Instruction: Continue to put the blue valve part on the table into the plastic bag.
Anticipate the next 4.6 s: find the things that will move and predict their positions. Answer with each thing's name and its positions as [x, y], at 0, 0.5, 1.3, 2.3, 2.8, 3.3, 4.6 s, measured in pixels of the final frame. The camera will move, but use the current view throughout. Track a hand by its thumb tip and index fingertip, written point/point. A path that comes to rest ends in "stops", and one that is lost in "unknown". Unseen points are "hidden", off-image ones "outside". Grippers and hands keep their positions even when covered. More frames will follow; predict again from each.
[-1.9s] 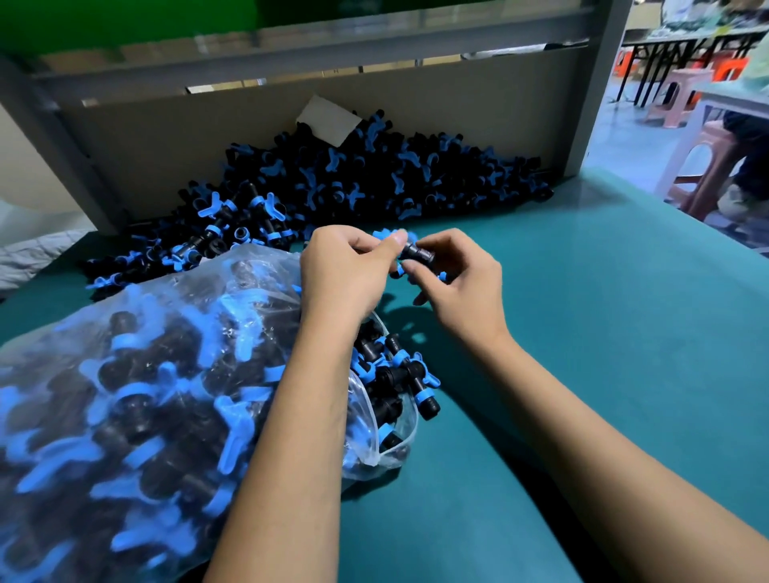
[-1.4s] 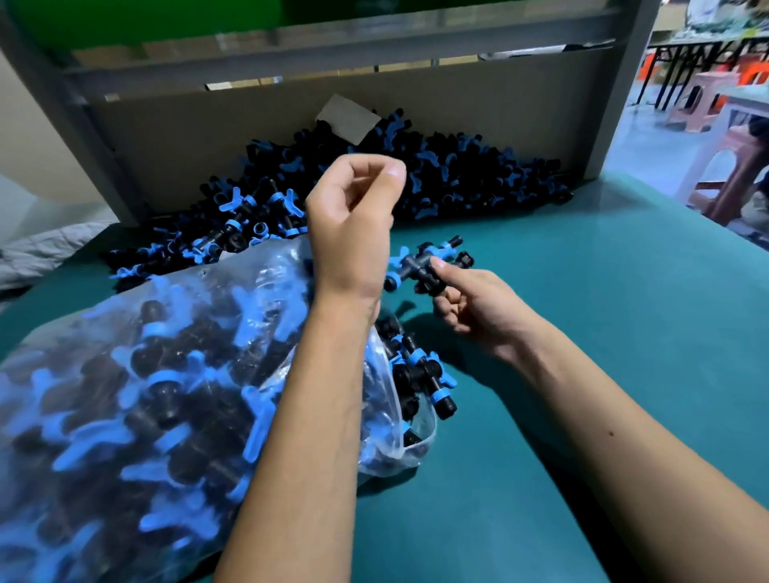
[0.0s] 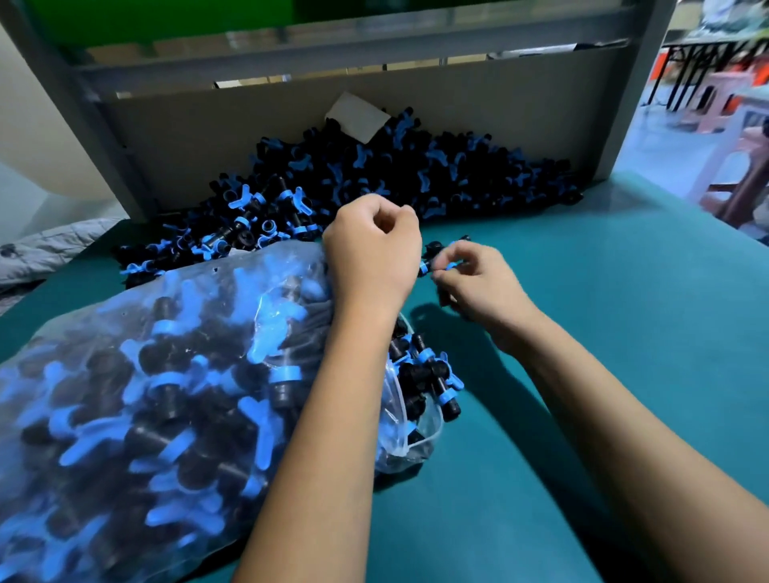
black valve with blue handle: [449, 279] [461, 288] [449, 254] [427, 221] [443, 233] hidden hidden
left hand: [400, 208]/[406, 231] [411, 225]/[415, 250] [447, 243]/[425, 260] [420, 207]/[394, 241] [387, 157]/[405, 206] [412, 146]/[421, 156] [401, 206]/[403, 219]
right hand: [442, 277]/[440, 274] [470, 299]/[467, 295] [474, 242]/[459, 249] [445, 246]/[464, 250] [460, 251]/[445, 252] [391, 309]/[393, 282] [432, 260]/[410, 257]

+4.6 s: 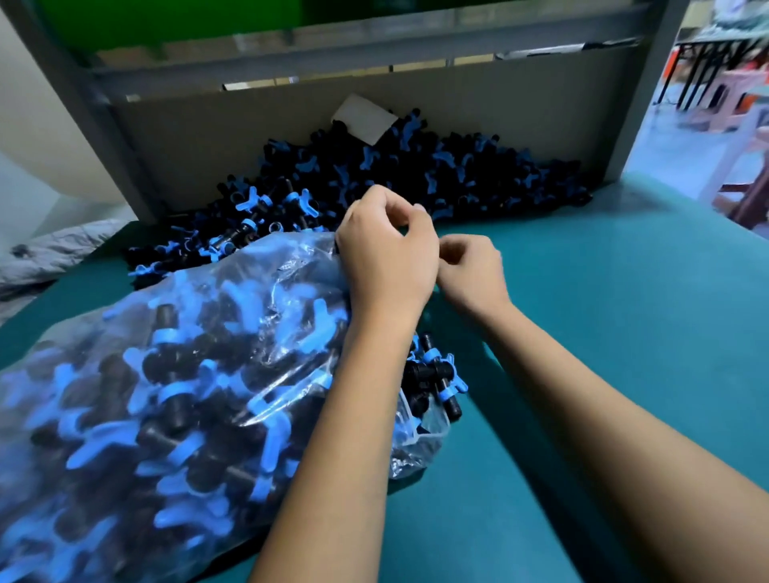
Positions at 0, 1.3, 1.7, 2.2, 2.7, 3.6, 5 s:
black valve with blue handle: hidden [472, 273] [480, 257] [478, 255] [442, 251] hidden hidden
left hand: [408, 210]/[410, 223] [471, 272]/[451, 271] [464, 260]/[436, 258] [465, 256]/[441, 256] [448, 228]/[422, 250] [434, 139]/[433, 135] [359, 217]/[369, 217]
right hand: [440, 264]/[417, 261] [489, 251]/[480, 267] [514, 249]/[503, 243] [505, 245]/[501, 240] [433, 279]/[459, 254] [366, 335]/[363, 336] unknown

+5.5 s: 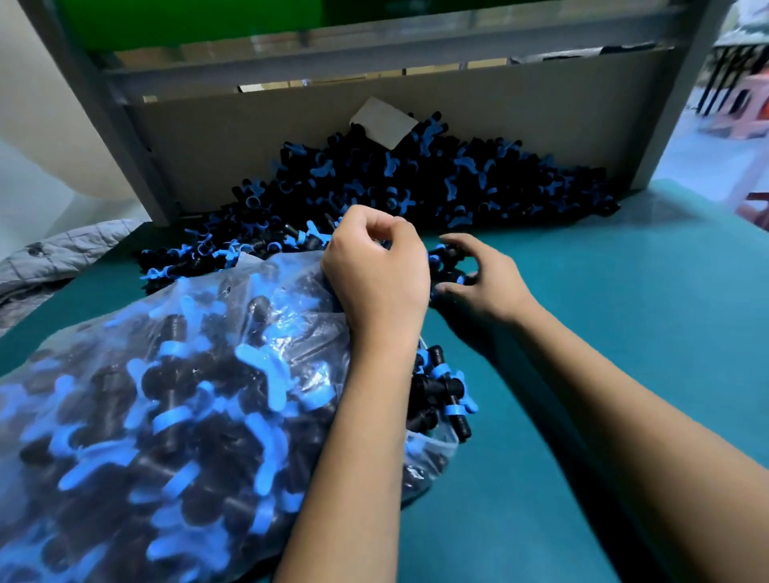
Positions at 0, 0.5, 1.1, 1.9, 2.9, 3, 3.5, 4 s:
clear plastic bag of blue valves: [210, 421] [210, 421] [210, 421] [210, 421] [210, 421] [210, 421] [194, 444] [185, 438]
black valve with blue handle: [446, 258] [492, 281] [495, 288] [489, 272] [461, 272] [440, 329] hidden hidden
black valve with blue handle: [452, 281] [506, 309] stops
left hand: [389, 232]/[401, 234] [452, 290]/[459, 253] [473, 288]/[467, 281] [477, 271]/[463, 263] [444, 162]/[451, 185] [459, 159]/[465, 171] [379, 267]/[354, 198] [328, 263]/[332, 267]
right hand: [437, 289]/[443, 242] [518, 269]/[524, 277] [521, 266]/[506, 285] [509, 263]/[510, 283] [476, 288]/[471, 292] [442, 329]/[443, 310] [372, 329]/[365, 349] [368, 332]/[408, 299]

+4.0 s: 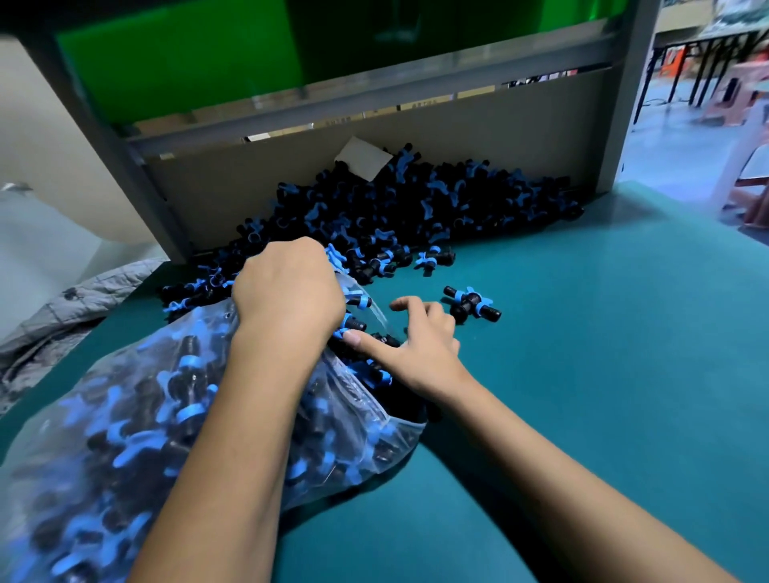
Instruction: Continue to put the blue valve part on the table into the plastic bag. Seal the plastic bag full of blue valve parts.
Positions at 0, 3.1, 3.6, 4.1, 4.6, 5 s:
clear plastic bag of blue valves: [204, 433] [393, 290] [371, 250] [397, 273] [391, 268] [398, 237]
left hand: [306, 284]/[307, 287] [177, 83]/[156, 49] outside [315, 108]/[316, 40] [301, 90]/[299, 71] [208, 99]/[205, 67]
right hand: [342, 336]/[382, 309] outside [488, 1]/outside outside/[455, 5] outside outside

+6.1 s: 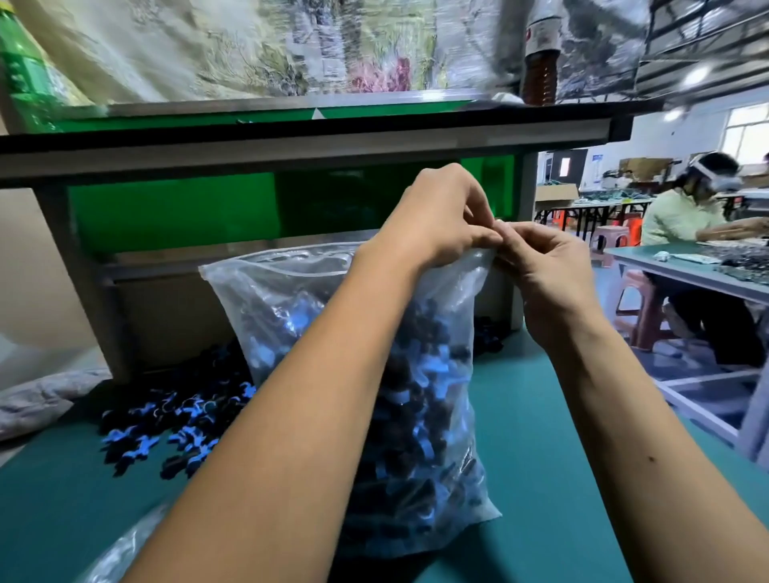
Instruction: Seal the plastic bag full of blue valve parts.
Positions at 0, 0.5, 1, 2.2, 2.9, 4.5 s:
left hand: [500, 240]/[489, 231] [430, 244]/[419, 254] [474, 244]/[465, 246] [419, 250]/[414, 253] [398, 256]/[389, 253] [322, 267]/[323, 259]
right hand: [493, 222]/[486, 231] [512, 238]/[508, 246] [497, 227]/[492, 238] [426, 233]/[428, 239] [406, 231]/[411, 238] [333, 255]/[343, 261]

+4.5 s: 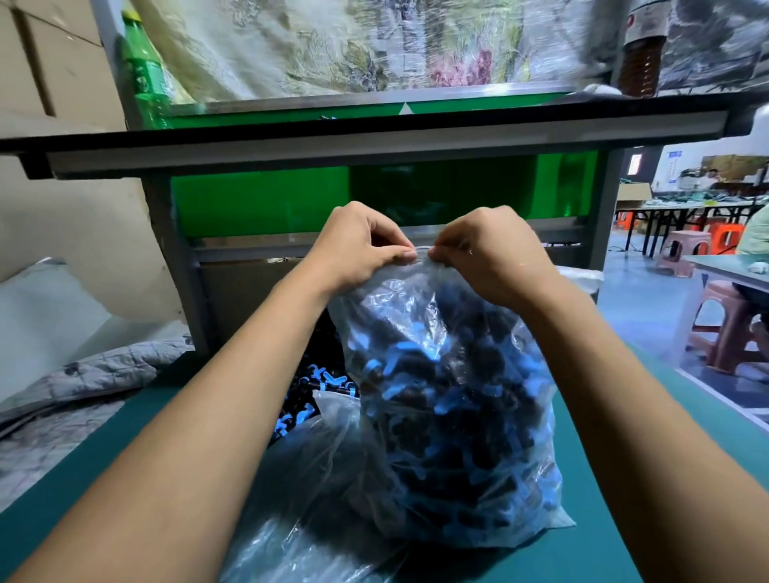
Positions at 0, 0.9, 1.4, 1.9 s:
clear plastic bag of blue valves: [454, 397] [442, 383] [333, 438] [243, 483]
left hand: [415, 259]/[416, 251] [299, 360]/[337, 371] unknown
right hand: [427, 248]/[435, 254] [391, 217]/[427, 246] unknown

